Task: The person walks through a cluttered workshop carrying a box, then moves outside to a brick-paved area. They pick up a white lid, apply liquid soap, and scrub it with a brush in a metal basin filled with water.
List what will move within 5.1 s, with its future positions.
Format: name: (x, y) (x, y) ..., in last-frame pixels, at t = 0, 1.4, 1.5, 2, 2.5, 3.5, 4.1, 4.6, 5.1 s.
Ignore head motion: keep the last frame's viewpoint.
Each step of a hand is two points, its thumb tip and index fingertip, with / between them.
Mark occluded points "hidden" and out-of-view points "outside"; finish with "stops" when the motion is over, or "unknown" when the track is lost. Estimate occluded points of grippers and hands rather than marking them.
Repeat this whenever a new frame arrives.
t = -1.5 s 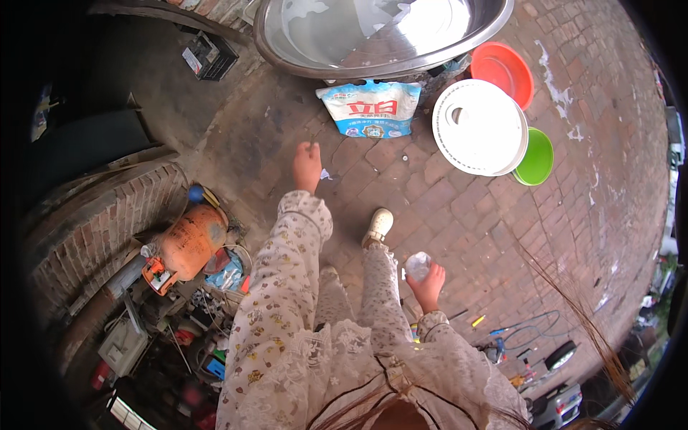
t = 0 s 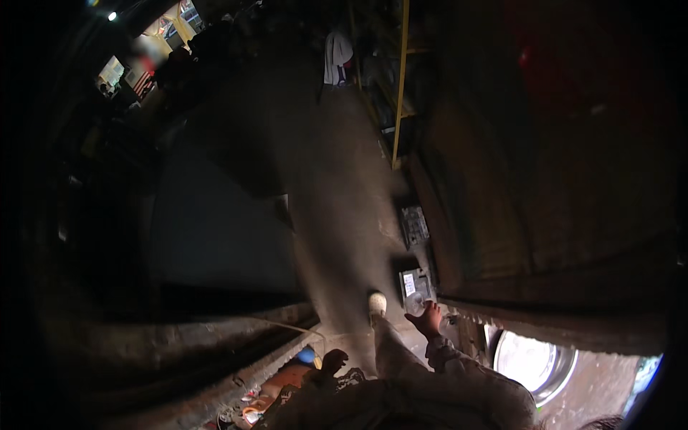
small clear plastic cup: (417, 307) (417, 136) (412, 133) (414, 116) (412, 116) hidden hidden hidden hidden
left hand: (344, 352)/(347, 354) (310, 214)/(313, 219) (308, 229)/(311, 234) (317, 213)/(321, 219) (304, 210)/(307, 216) (389, 141)/(408, 139) (391, 318)/(391, 311) (410, 383)/(412, 379) (451, 361)/(450, 357)
right hand: (408, 316)/(427, 303) (410, 142)/(428, 136) (411, 137)/(426, 130) (415, 123)/(419, 117) (420, 124)/(423, 122) (400, 147)/(397, 138) (398, 326)/(411, 303) outside/(404, 429) outside

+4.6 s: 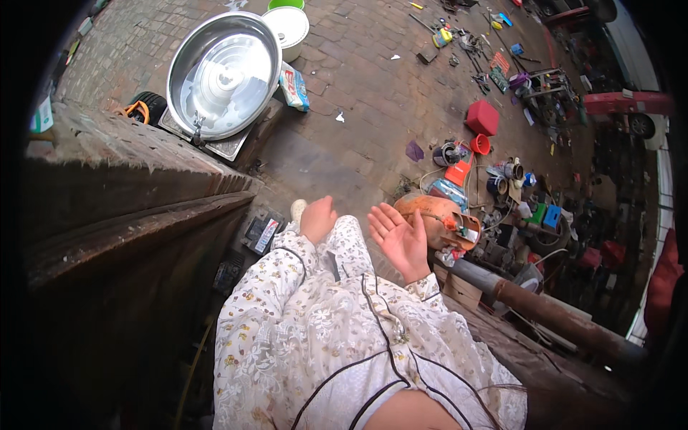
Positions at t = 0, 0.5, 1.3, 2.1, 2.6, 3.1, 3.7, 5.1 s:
round white bucket lid with a hole: (287, 25) (287, 25) (287, 25) (279, 25) (306, 4) outside (250, 91) hidden
left hand: (335, 210)/(330, 209) (289, 168)/(286, 171) (298, 103)/(301, 104) (361, 87)/(365, 89) (366, 99)/(371, 99) (361, 101)/(365, 100) (403, 163)/(403, 161) (316, 331)/(315, 326)
right hand: (416, 210)/(380, 207) (427, 122)/(418, 125) (356, 34)/(354, 38) (309, 45)/(309, 49) (346, 26)/(345, 30) outside (258, 73)/(262, 81) (252, 371)/(252, 364)

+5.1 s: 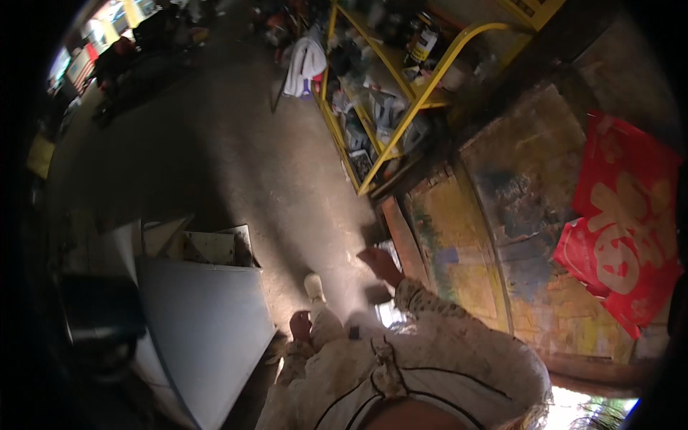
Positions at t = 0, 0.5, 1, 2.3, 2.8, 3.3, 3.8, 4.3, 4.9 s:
pink-handled scrub brush: hidden hidden (360, 145) (373, 235) (401, 379) (441, 405) (459, 408) (481, 411) (486, 403)
left hand: (305, 313)/(308, 313) (291, 251)/(292, 253) (356, 126)/(356, 124) (320, 210)/(319, 211) (374, 274)/(377, 280) (426, 322)/(424, 326) (450, 330)/(450, 330) (448, 358)/(446, 358) (491, 387)/(490, 386)
right hand: (358, 255)/(359, 258) (355, 169)/(353, 175) (371, 144)/(361, 147) (348, 242)/(348, 238) (388, 377)/(387, 369) (429, 411)/(432, 402) (449, 416)/(451, 408) (475, 417)/(476, 410) (482, 409)/(480, 404)

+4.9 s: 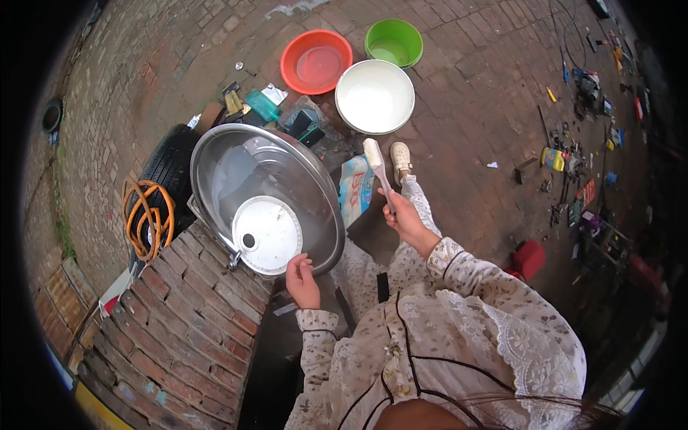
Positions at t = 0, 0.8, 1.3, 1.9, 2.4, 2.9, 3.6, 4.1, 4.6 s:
pink-handled scrub brush: (378, 170) (407, 160) (433, 178) (497, 251) (550, 258) (572, 235) (575, 227) (580, 213) hidden
yellow dish soap bottle with red pump: (554, 159) (554, 159) (554, 159) (554, 159) (554, 159) (554, 159) (544, 155) (552, 161) (506, 185)
left hand: (304, 263)/(305, 256) (394, 246)/(390, 241) (372, 266)/(373, 263) (345, 251)/(345, 250) (481, 231)/(479, 230) (495, 179)/(493, 181) (547, 168)/(543, 167) (549, 166)/(549, 169) (511, 189)/(512, 193)
right hand: (391, 192)/(378, 193) (424, 172)/(413, 177) (446, 198)/(430, 197) (491, 271)/(484, 260) (547, 268)/(542, 260) (571, 245)/(566, 237) (579, 237)/(573, 233) (584, 225)/(577, 220) (564, 226)/(561, 221)

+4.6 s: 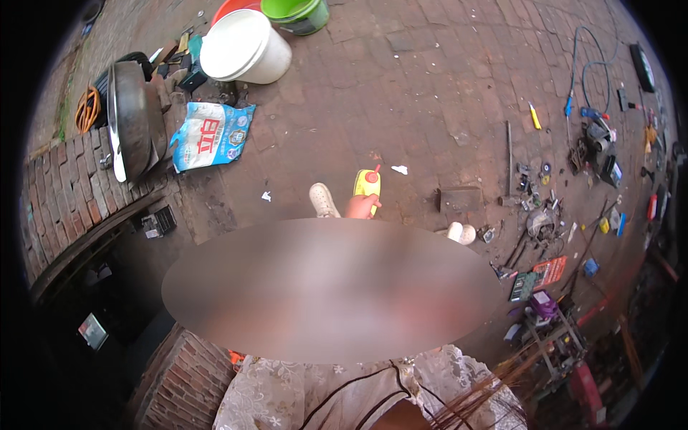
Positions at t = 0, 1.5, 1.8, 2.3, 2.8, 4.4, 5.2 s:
round white bucket lid with a hole: (118, 157) (118, 157) (118, 157) (118, 157) (118, 157) (151, 127) (137, 121)
pink-handled scrub brush: hidden (287, 136) (285, 138) (285, 138) (295, 125) (116, 149) (121, 143)
yellow dish soap bottle with red pump: (368, 187) (265, 145) (266, 146) (262, 145) (261, 146) hidden hidden
left hand: (375, 196)/(379, 204) (270, 136)/(273, 148) (273, 139)/(273, 151) (269, 138)/(268, 149) (267, 169)/(264, 173) (160, 158)/(171, 157) (157, 147)/(161, 141)
right hand: (439, 286)/(432, 273) (297, 149)/(297, 149) (296, 150)/(295, 150) (296, 151)/(296, 151) (301, 142)/(301, 141) (115, 178)/(121, 167) (116, 170)/(123, 163)

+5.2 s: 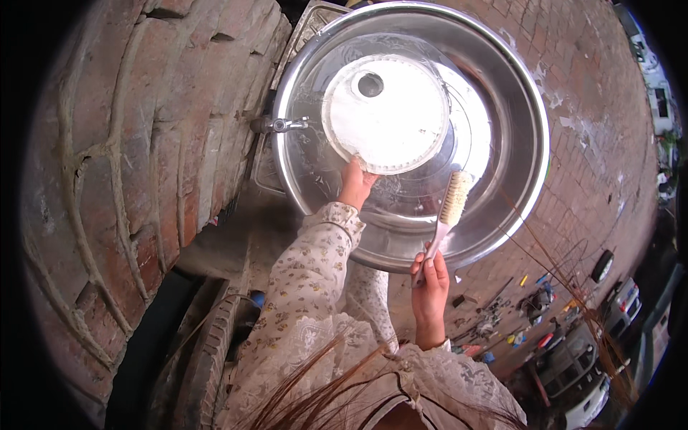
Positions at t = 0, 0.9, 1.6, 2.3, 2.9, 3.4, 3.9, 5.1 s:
round white bucket lid with a hole: (386, 114) (375, 120) (353, 163) (363, 178) (366, 172) (360, 178) (383, 189) (372, 180)
pink-handled scrub brush: (445, 220) (444, 209) (365, 211) (347, 188) (340, 171) (359, 184) (374, 161) (368, 173)
left hand: (359, 159)/(363, 153) (349, 154)/(349, 144) (339, 199)/(331, 183) (354, 218)/(348, 195) (358, 213)/(351, 194) (351, 217)/(343, 197) (366, 234)/(358, 208) (360, 226)/(351, 200)
right hand: (428, 261)/(425, 244) (431, 247)/(431, 229) (380, 247)/(376, 230) (369, 222)/(364, 203) (359, 214)/(357, 192) (377, 228)/(374, 207) (388, 204)/(390, 184) (383, 225)/(383, 201)

